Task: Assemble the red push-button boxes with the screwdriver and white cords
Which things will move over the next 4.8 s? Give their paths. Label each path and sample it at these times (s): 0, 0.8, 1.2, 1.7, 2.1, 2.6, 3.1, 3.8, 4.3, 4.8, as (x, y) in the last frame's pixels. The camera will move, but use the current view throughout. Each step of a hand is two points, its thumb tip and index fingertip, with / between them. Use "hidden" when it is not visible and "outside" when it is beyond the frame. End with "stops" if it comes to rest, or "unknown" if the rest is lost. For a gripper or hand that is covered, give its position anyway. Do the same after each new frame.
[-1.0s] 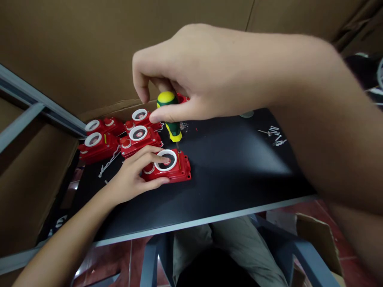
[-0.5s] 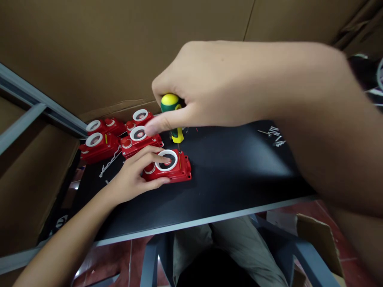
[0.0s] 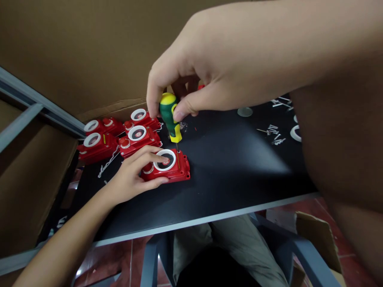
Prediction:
green and yellow screwdriver: (171, 121) (171, 126) (174, 119) (170, 120) (167, 122) (169, 124) (171, 133) (191, 123) hidden hidden
red push-button box with white ring: (166, 167) (167, 166) (166, 167) (166, 167) (167, 167) (167, 167) (167, 167) (169, 173) (172, 174) (169, 169)
left hand: (167, 180)/(166, 163) (167, 179)/(166, 163) (167, 180)/(167, 163) (167, 180)/(166, 162) (167, 180)/(166, 162) (167, 180)/(166, 163) (167, 178)/(166, 163) (171, 186)/(171, 171) (174, 187)/(173, 173) (171, 182)/(170, 165)
right hand: (172, 115)/(149, 113) (145, 111)/(157, 112) (156, 131)/(165, 114) (176, 111)/(148, 115) (157, 116)/(149, 117) (152, 118)/(172, 113) (140, 115)/(152, 114) (160, 126)/(188, 125) unknown

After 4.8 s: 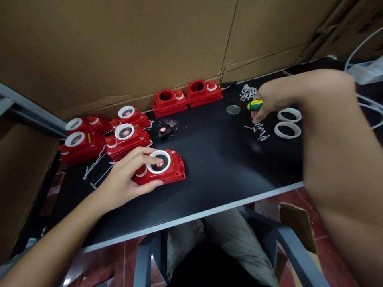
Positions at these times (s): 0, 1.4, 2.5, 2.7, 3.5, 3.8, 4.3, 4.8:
green and yellow screwdriver: hidden (189, 147) (179, 162) (181, 161) (183, 186) (189, 148) (185, 142) (180, 155)
red push-button box with white ring: (159, 168) (157, 165) (151, 159) stops
small metal screw: hidden hidden hidden (171, 173) (173, 162) (174, 158) (163, 153) (164, 159)
left hand: (161, 181)/(161, 164) (160, 177)/(158, 161) (157, 167)/(152, 153) stops

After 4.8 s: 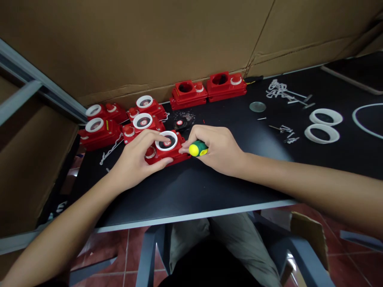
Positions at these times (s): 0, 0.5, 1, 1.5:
green and yellow screwdriver: (198, 149) (200, 152) (229, 113) (220, 114)
right hand: (189, 147)/(188, 152) (192, 149)/(186, 154) (206, 105)/(218, 118) (210, 84)/(216, 114)

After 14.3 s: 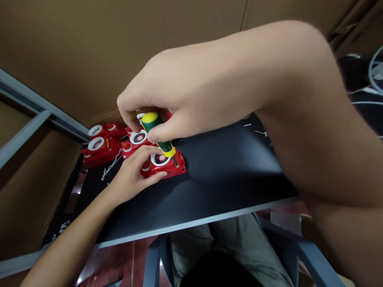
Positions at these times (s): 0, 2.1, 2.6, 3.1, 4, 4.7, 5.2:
green and yellow screwdriver: (160, 138) hidden (160, 148) hidden (197, 134) (190, 149) (190, 151)
red push-button box with white ring: (163, 163) (162, 164) (163, 165) (165, 165) (163, 165) (168, 172) (169, 172)
left hand: (166, 171)/(163, 157) (165, 172)/(161, 155) (166, 173)/(162, 154) (167, 176)/(166, 159) (162, 171)/(165, 160) (148, 174)/(165, 160) (155, 172)/(168, 159)

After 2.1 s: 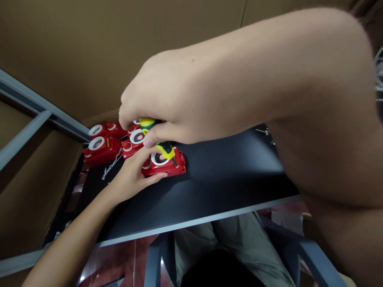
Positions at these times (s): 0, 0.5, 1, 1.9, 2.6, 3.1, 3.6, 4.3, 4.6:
green and yellow screwdriver: hidden (159, 147) hidden (198, 133) (190, 148) stops
red push-button box with white ring: (163, 163) (164, 164) (165, 164) (163, 164) (168, 172) (169, 171) (167, 174) (162, 163) (161, 163)
white cord: hidden hidden hidden (259, 94) (259, 94) (259, 94) (259, 94) outside (309, 31)
left hand: (165, 171)/(161, 155) (166, 172)/(162, 153) (167, 175)/(166, 158) (162, 171)/(165, 159) (149, 173)/(165, 159) (156, 171)/(169, 159) (165, 183)/(164, 167) (148, 167)/(156, 164) (148, 166)/(156, 163)

